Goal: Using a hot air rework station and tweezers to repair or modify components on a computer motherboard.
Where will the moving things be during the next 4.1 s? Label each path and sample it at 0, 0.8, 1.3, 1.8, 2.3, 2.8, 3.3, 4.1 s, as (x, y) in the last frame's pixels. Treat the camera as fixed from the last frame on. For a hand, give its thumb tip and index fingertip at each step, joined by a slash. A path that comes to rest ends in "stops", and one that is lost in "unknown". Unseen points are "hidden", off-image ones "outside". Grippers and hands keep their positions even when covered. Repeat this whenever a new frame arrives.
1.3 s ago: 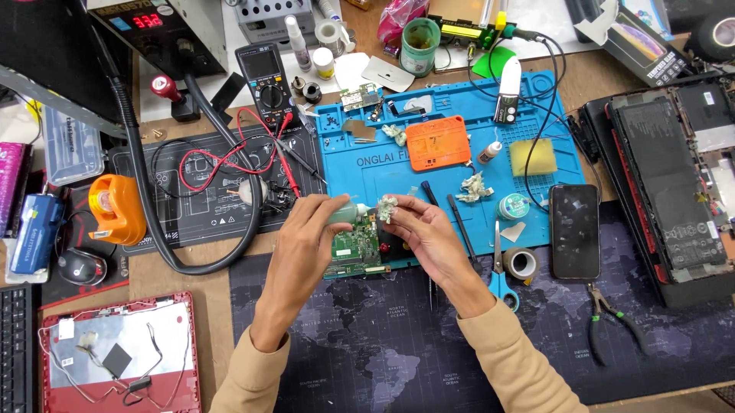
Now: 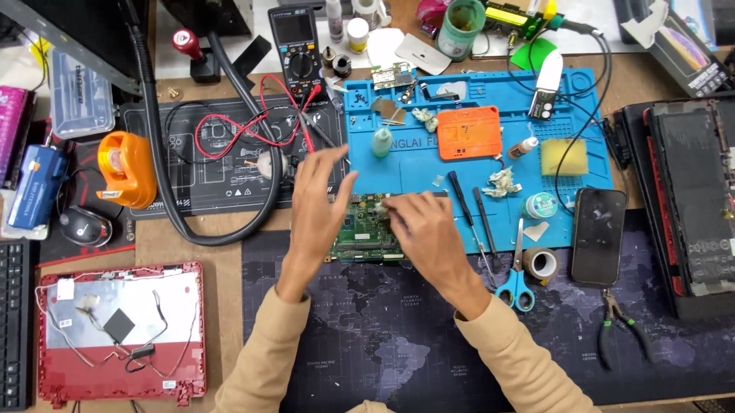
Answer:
left hand: (354, 173)/(349, 146) (369, 227)/(378, 220) (359, 234)/(376, 222) (358, 232)/(375, 222) (360, 229)/(374, 221) (362, 227)/(373, 222) stops
right hand: (392, 212)/(384, 203) (396, 219)/(388, 218) (397, 232)/(389, 226) (397, 225)/(388, 225) (394, 225)/(388, 225) (399, 221)/(390, 228) (396, 224)/(388, 227) (394, 217)/(392, 219)

